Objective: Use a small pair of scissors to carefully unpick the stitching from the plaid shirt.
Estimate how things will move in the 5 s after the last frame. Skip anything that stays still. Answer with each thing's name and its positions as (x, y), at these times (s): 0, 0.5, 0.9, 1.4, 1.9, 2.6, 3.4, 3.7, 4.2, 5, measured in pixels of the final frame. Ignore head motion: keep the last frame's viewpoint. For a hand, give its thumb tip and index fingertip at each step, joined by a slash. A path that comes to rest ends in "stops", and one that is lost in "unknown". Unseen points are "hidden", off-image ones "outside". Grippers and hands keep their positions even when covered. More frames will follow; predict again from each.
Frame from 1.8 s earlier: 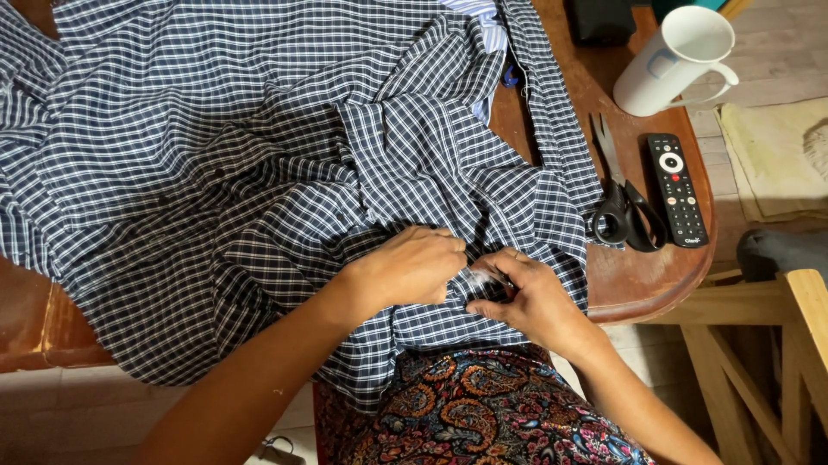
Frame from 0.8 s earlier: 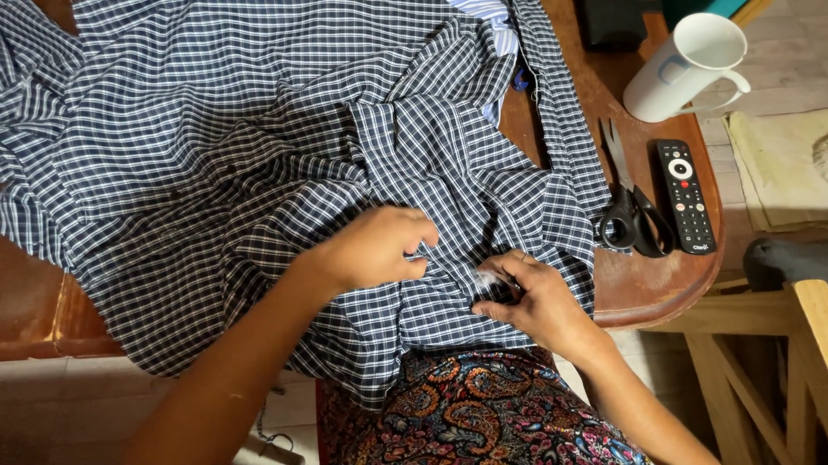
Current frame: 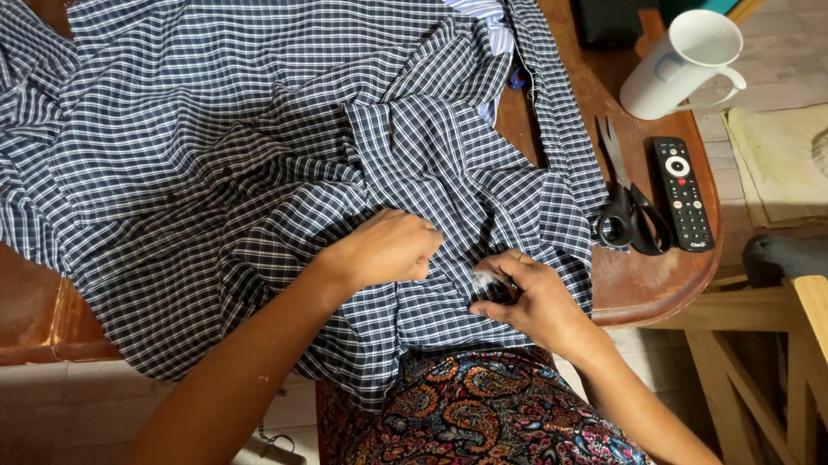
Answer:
small black thread snips: (501, 285) (500, 285) (464, 286) (494, 264) (513, 266) (499, 312) (409, 225) (412, 226) (413, 222) (409, 240)
wad of white thread: (484, 278) (479, 275) (485, 271) (493, 268) (500, 264) (483, 308) (398, 230) (397, 232) (399, 228) (392, 238)
left hand: (417, 258)/(410, 262) (397, 231)/(386, 228) (406, 231)/(396, 230) (403, 211)/(403, 212) (400, 213)/(397, 213) (276, 178)/(268, 181) (56, 115)/(36, 131) (356, 219)/(362, 219) (362, 218)/(355, 222) (357, 209)/(367, 213)
right hand: (470, 310)/(474, 276) (467, 310)/(472, 277) (450, 295)/(452, 289) (474, 264)/(477, 263) (499, 262)/(494, 263) (476, 319)/(470, 308) (398, 253)/(387, 237) (386, 251)/(385, 233) (386, 249)/(393, 234) (391, 252)/(385, 240)

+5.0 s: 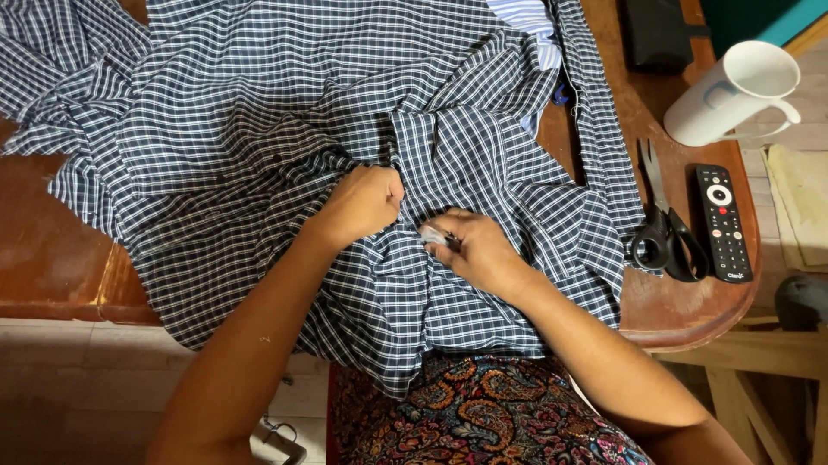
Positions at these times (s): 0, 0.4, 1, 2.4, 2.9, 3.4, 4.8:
small black thread snips: (448, 239) (447, 240) (447, 240) (471, 192) (494, 200) (481, 239) (652, 198)
wad of white thread: (431, 235) (432, 236) (431, 236) (456, 197) (457, 230) (431, 243) hidden
left hand: (398, 204)/(406, 210) (398, 216)/(397, 216) (404, 218)/(392, 220) (458, 208)/(462, 183) (447, 232)/(453, 217) (398, 243)/(415, 243) (173, 198)/(176, 188)
right hand: (429, 249)/(424, 236) (427, 249)/(422, 240) (428, 250)/(423, 239) (434, 209)/(450, 140) (443, 229)/(442, 204) (452, 260)/(450, 261) (604, 224)/(620, 207)

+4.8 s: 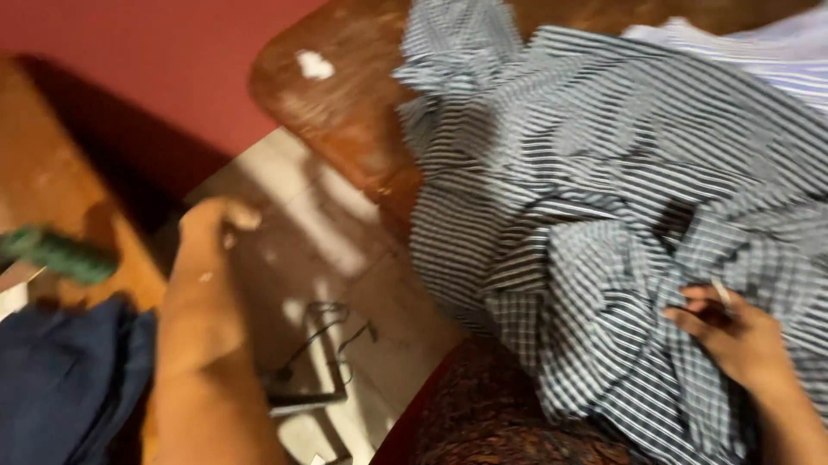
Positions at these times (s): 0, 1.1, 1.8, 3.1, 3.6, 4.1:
navy and white plaid shirt: (621, 226) (621, 226) (436, 243) (443, 247) (492, 248) (400, 278)
small black thread snips: (722, 300) (593, 325) (727, 267) (632, 237) outside (800, 350)
left hand: (259, 222)/(260, 212) (422, 374)/(435, 314) (414, 412)/(441, 398) (396, 239)/(391, 219) (319, 92)/(333, 85) unknown
right hand: (668, 316)/(685, 302) (567, 355)/(566, 315) (687, 265)/(687, 261) (600, 248)/(610, 215) (798, 217)/(815, 211) (761, 348)/(755, 329)

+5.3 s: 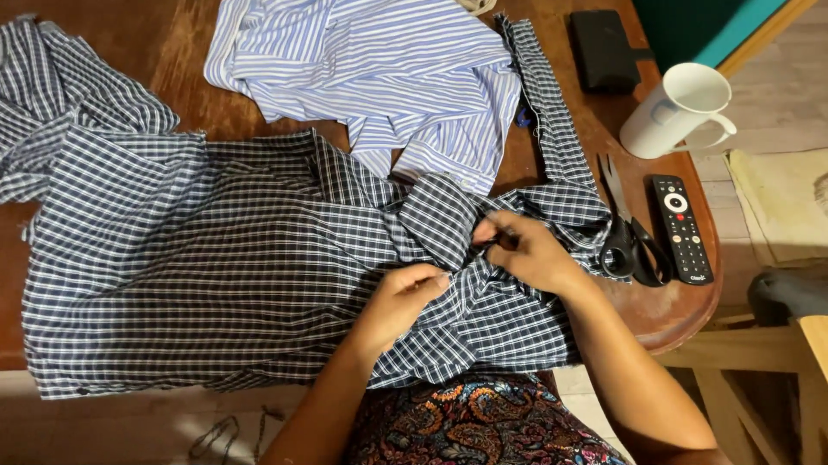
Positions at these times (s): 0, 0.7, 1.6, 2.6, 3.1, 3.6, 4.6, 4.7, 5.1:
small black thread snips: (505, 238) (470, 278) (471, 276) (476, 222) (472, 274) (469, 269) (472, 276) stops
right hand: (490, 253)/(477, 232) (462, 284)/(474, 297) (460, 282)/(475, 294) (472, 237)/(474, 264) (451, 297)/(462, 293) (452, 284)/(463, 287) (464, 282)/(486, 295) stops

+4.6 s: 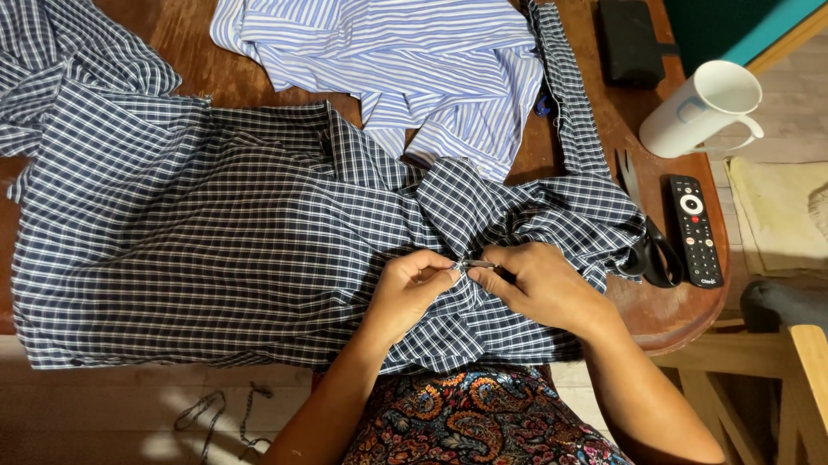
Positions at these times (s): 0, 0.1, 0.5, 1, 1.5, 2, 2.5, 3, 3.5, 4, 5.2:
small black thread snips: (483, 265) (482, 265) (482, 264) (475, 258) (486, 263) (491, 260) (495, 259) (500, 262) (502, 250) (487, 277) (485, 273)
right hand: (474, 270)/(495, 285) (473, 272)/(495, 286) (471, 271)/(493, 286) (467, 260)/(478, 285) (457, 295)/(475, 291) (465, 278)/(471, 282) (470, 277)/(477, 281) (482, 283)/(494, 289) (479, 258)/(480, 257) (478, 285)/(490, 297) (476, 277)/(488, 292)

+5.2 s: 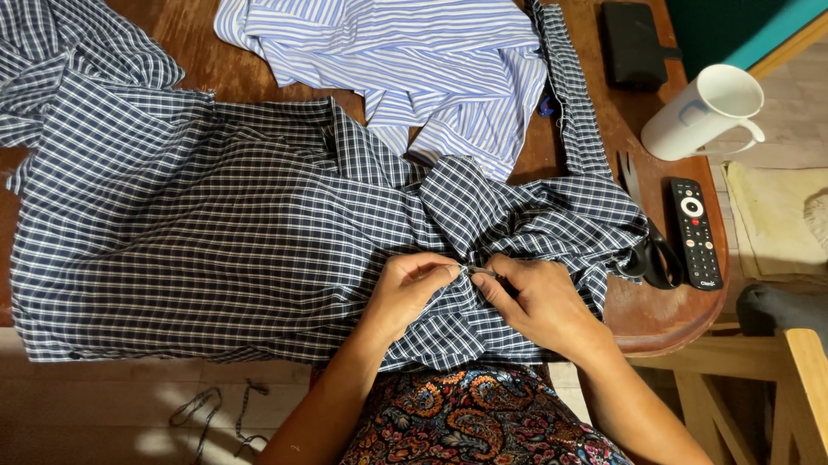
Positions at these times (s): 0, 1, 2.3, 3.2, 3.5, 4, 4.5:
small black thread snips: (488, 273) (488, 270) (487, 271) (568, 236) (520, 280) (504, 258) (533, 236)
right hand: (478, 276)/(490, 292) (479, 272)/(488, 287) (457, 278)/(469, 276) (548, 233)/(547, 237) (491, 274)/(492, 270) (497, 253)/(498, 251) (515, 255)/(532, 236)

